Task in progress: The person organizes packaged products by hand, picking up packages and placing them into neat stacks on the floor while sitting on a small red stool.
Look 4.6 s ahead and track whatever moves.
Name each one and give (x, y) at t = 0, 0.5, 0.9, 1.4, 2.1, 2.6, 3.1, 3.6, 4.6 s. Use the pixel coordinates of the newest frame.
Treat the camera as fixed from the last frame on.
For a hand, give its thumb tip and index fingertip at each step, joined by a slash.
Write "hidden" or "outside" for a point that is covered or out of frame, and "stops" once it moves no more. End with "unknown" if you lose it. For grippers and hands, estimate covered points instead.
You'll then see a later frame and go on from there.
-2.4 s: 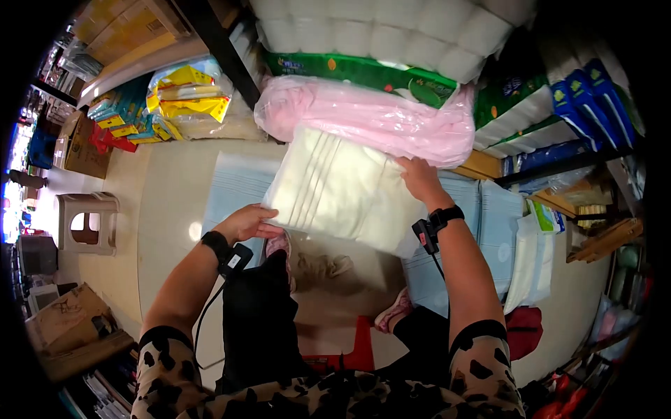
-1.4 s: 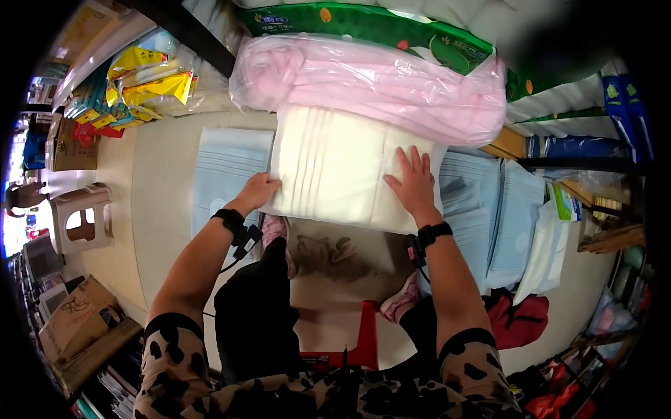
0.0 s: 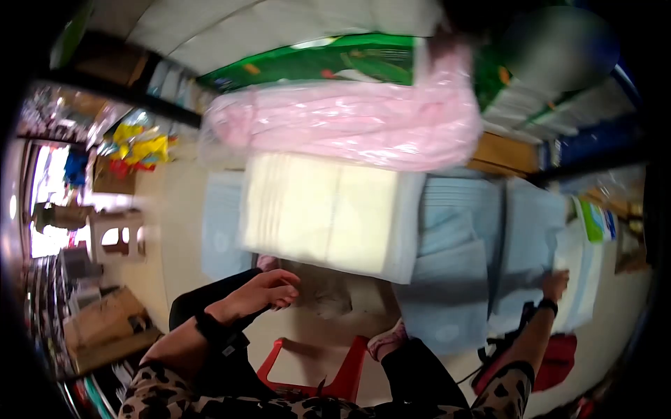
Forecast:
cream towel in plastic bag: (570, 267) (567, 275) (543, 229) (288, 234) (321, 217) (318, 208) stops
left hand: (292, 288)/(297, 284) (302, 290)/(309, 281) (295, 296)/(310, 286) (184, 232)/(223, 230) (235, 247)/(239, 228) (228, 230)/(222, 207) (257, 244)/(258, 214) (267, 273)/(268, 243) (229, 346)/(242, 325)
right hand: (551, 272)/(567, 270) (580, 281)/(588, 279) (579, 290)/(590, 271) (257, 277)/(246, 261) (392, 248)/(402, 245) (377, 233)/(400, 222) (386, 236)/(416, 225) (559, 345)/(557, 338) outside

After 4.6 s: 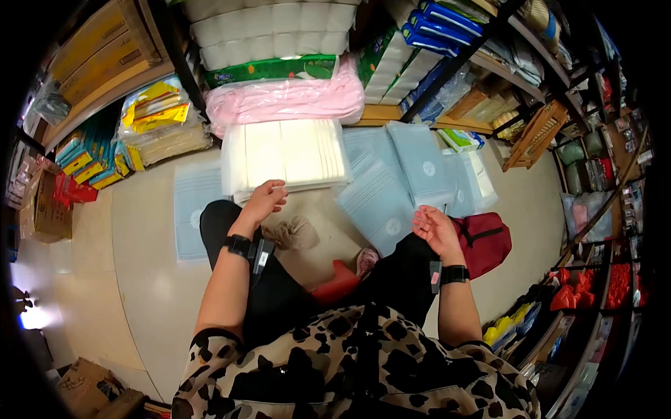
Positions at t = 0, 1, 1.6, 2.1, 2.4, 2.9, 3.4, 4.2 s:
blue towel in plastic bag: (377, 204) (370, 214) (381, 215) (372, 212) (374, 208) (418, 156) (351, 151) (309, 161)
left hand: (286, 190)/(285, 185) (310, 184)/(309, 182) (324, 182)/(322, 180) (326, 183)/(323, 181) (325, 180)/(322, 179) (326, 188)/(319, 180) (283, 143)/(295, 138) (232, 156)/(247, 151)
right hand: (429, 210)/(423, 208) (389, 196)/(392, 182) (393, 191)/(395, 186) (372, 178)/(376, 171) (382, 176)/(385, 172) (427, 147)/(430, 140) (384, 104)/(384, 102) (360, 157)/(347, 170)

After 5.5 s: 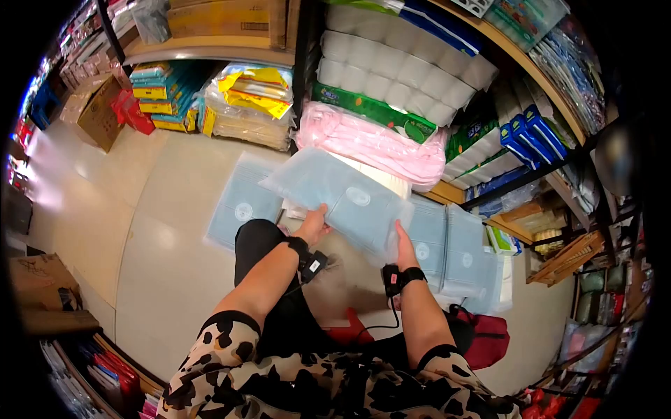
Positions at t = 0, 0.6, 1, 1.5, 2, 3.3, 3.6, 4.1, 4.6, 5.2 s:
blue towel in plastic bag: (341, 199) (350, 193) (352, 196) (355, 190) (357, 187) (358, 182) (358, 182) (358, 182) (358, 182) hidden
blue towel in plastic bag: (463, 249) (463, 249) (463, 249) (463, 249) (463, 249) (464, 246) (467, 245) (518, 232) (478, 241) (373, 172)
left hand: (325, 204)/(329, 208) (340, 213)/(330, 219) (321, 187)/(294, 179) (327, 178)/(301, 167) (329, 176)/(308, 175) (420, 221)/(418, 225) (424, 222)/(420, 225) (420, 216)/(415, 221) (415, 215)/(413, 215) (340, 135)/(323, 120)
right hand: (394, 223)/(388, 225) (405, 212)/(406, 209) (408, 216)/(405, 219) (413, 206)/(407, 209) (407, 208)/(395, 212) (460, 276)/(454, 284) (462, 275)/(464, 277) (524, 242)/(529, 234) (534, 258)/(534, 249) (429, 189)/(428, 182)

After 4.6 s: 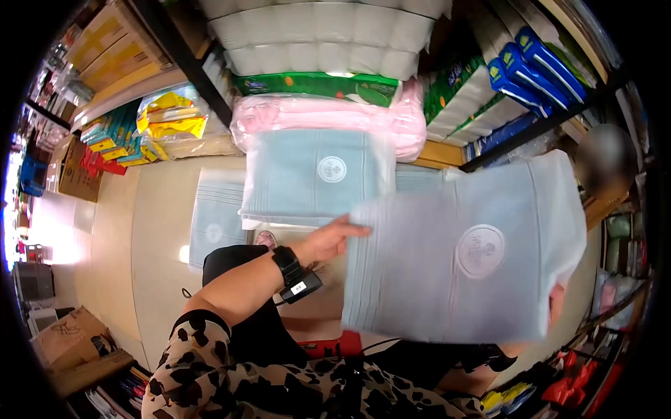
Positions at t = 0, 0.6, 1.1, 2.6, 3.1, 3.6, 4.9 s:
blue towel in plastic bag: (461, 257) (316, 169) stops
blue towel in plastic bag: (468, 204) (468, 204) (468, 204) (468, 221) (473, 218) (482, 222) (470, 209)
left hand: (367, 225)/(373, 218) (261, 137)/(243, 124) (265, 165)/(252, 139) (364, 253)/(360, 250) (362, 252)/(360, 246) (366, 222)/(363, 225) (285, 154)/(286, 144)
right hand: (548, 283)/(551, 264) (392, 176)/(389, 167) (368, 191)/(378, 173) (458, 259)/(458, 267) (470, 242)/(471, 240) (537, 287)/(554, 272) (529, 264)/(547, 250)

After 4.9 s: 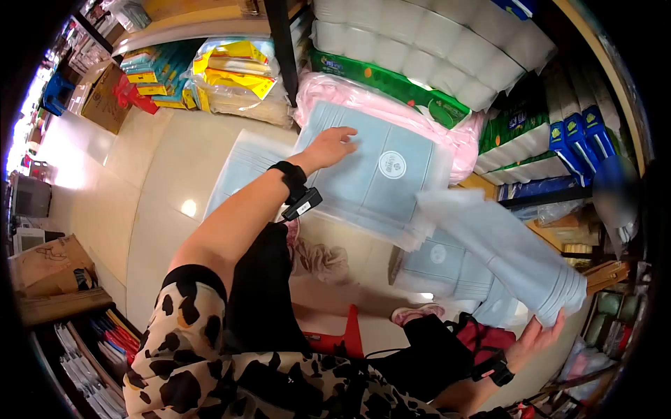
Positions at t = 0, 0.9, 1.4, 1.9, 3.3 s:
blue towel in plastic bag: (505, 249) (508, 276) (491, 278) (506, 308) (395, 160)
left hand: (358, 146)/(358, 135) (378, 206)/(372, 212) (368, 175)/(362, 154) (404, 226)/(392, 230) (329, 159)/(332, 123)
right hand: (543, 311)/(559, 303) (521, 330)/(529, 327) (545, 356)/(548, 343) (551, 362)/(555, 345) (428, 194)/(445, 177)

